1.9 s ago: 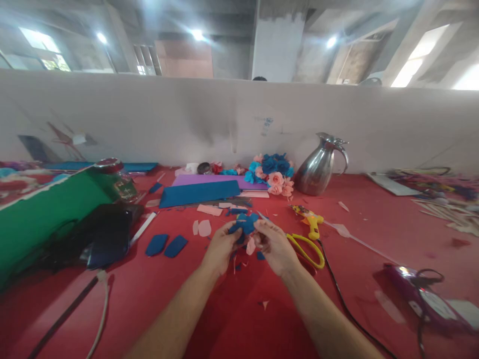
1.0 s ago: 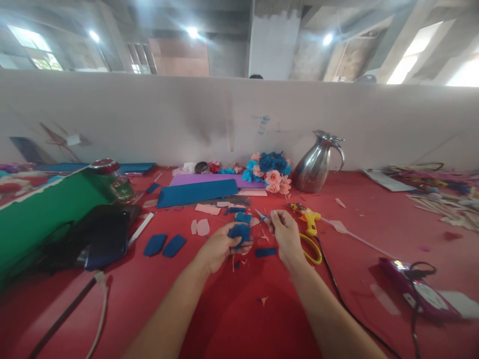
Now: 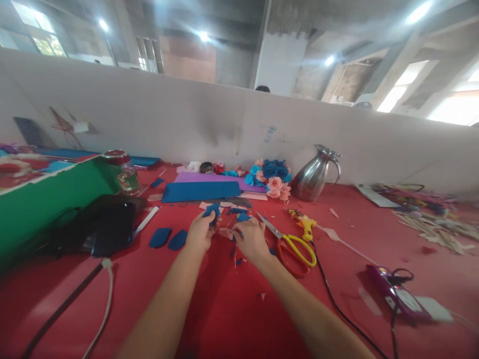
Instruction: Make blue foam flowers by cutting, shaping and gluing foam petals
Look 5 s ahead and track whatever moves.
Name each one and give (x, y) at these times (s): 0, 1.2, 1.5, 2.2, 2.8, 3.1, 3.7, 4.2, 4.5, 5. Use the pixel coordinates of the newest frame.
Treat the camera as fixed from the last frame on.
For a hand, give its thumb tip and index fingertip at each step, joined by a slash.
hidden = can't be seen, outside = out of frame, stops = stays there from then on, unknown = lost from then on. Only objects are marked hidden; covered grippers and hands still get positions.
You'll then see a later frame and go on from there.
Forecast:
stack of blue foam petals: (212, 211) (220, 214) (219, 213) (248, 225) (243, 222) (242, 225) (206, 226) (205, 231) stops
blue foam petal: hidden hidden hidden hidden hidden hidden (264, 210) (259, 218) (242, 231) (231, 239)
left hand: (217, 212)/(214, 212) (227, 215)/(224, 214) (225, 215)/(223, 216) (239, 231)/(248, 236) (244, 227)/(243, 215) (244, 231)/(240, 228) (206, 228)/(202, 217) (225, 247)/(227, 241) (243, 226)/(240, 222) (231, 236)/(229, 229)
right hand: (236, 231)/(233, 234) (255, 230)/(251, 232) (245, 237)/(244, 235) (253, 231)/(252, 234) (254, 225)/(255, 227) (253, 225)/(255, 228) (271, 216)/(272, 217) (264, 218)/(265, 222) (247, 229)/(248, 233) (237, 239)/(236, 240)

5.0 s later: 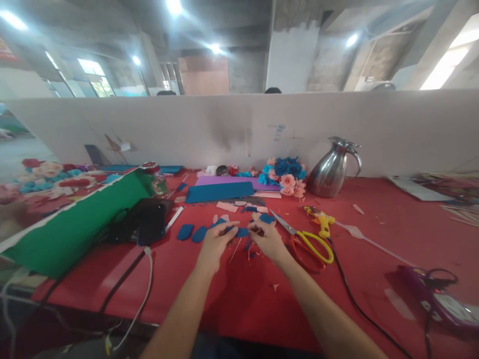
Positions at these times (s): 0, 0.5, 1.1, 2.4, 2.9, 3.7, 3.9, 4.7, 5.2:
blue foam petal: (242, 232) (170, 216) hidden (263, 215) (262, 218) (267, 214) (267, 214) (269, 212) (271, 213)
left hand: (241, 229)/(241, 224) (162, 210)/(160, 208) (220, 219)/(223, 224) (262, 213)/(260, 211) (266, 217)/(262, 210) (265, 215)/(265, 212) (265, 215)/(266, 220) (265, 215)/(264, 214) (265, 212)/(263, 211)
right hand: (247, 232)/(247, 234) outside (243, 229)/(241, 217) (270, 213)/(270, 217) (266, 218)/(265, 216) (270, 215)/(273, 217) (272, 214)/(274, 217) (267, 218)/(269, 221) (275, 211)/(274, 215)

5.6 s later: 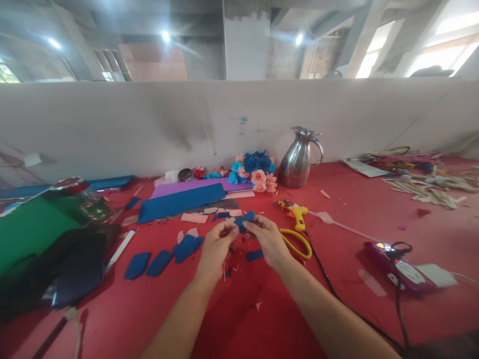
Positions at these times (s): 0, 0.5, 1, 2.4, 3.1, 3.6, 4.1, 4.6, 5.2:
left hand: (240, 229)/(237, 231) (236, 225)/(236, 223) (231, 222)/(233, 218) (238, 225)/(240, 232) (243, 235)/(242, 234) (243, 235)/(243, 232) (241, 230)/(240, 234) (237, 233)/(238, 232) (244, 233)/(241, 232)

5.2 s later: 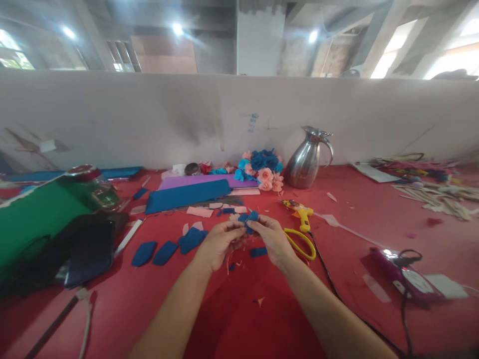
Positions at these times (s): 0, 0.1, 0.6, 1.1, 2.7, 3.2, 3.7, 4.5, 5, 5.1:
blue foam petal: (248, 221) (248, 221) (246, 221) (242, 233) (243, 234) (244, 240) (246, 243) (245, 242) (234, 229) (237, 225)
yellow hot glue gun: (304, 213) (304, 213) (304, 213) (304, 213) (308, 250) (284, 262) (282, 262) (293, 259) (302, 205) (299, 210)
left hand: (249, 229)/(246, 228) (249, 229)/(246, 227) (247, 227)/(246, 227) (247, 226)/(243, 222) (249, 242)/(244, 248) (251, 246)/(242, 249) (248, 251)/(246, 249) (247, 251)/(244, 249) (238, 235)/(235, 234) (237, 232)/(234, 230)
right hand: (248, 222)/(245, 224) (247, 222)/(246, 224) (247, 223)/(247, 224) (245, 234)/(246, 237) (303, 263)/(304, 271) (274, 276)/(278, 281) (270, 278)/(282, 286) (281, 274)/(291, 285) (294, 206)/(304, 213) (291, 207)/(296, 209)

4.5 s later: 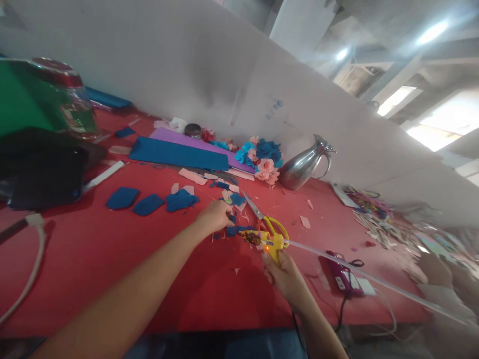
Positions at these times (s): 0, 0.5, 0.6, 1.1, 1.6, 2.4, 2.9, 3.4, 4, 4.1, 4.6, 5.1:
blue foam petal: (231, 218) (226, 203) (231, 200) (240, 198) (253, 197) stops
yellow hot glue gun: (273, 242) (289, 202) (286, 205) stops
left hand: (231, 227)/(229, 224) (230, 209)/(226, 208) (230, 207)/(227, 204) (232, 190)/(232, 192) (247, 202)/(243, 195) (249, 203)/(245, 201) (249, 202)/(244, 204) (252, 203)/(244, 207) (248, 200)/(241, 205) stops
right hand: (263, 252)/(266, 262) (283, 200)/(290, 208) (281, 200)/(284, 203) (246, 196)/(241, 200) (264, 190)/(261, 193) (262, 191)/(255, 193) (261, 191)/(255, 194) (257, 194)/(252, 197) stops

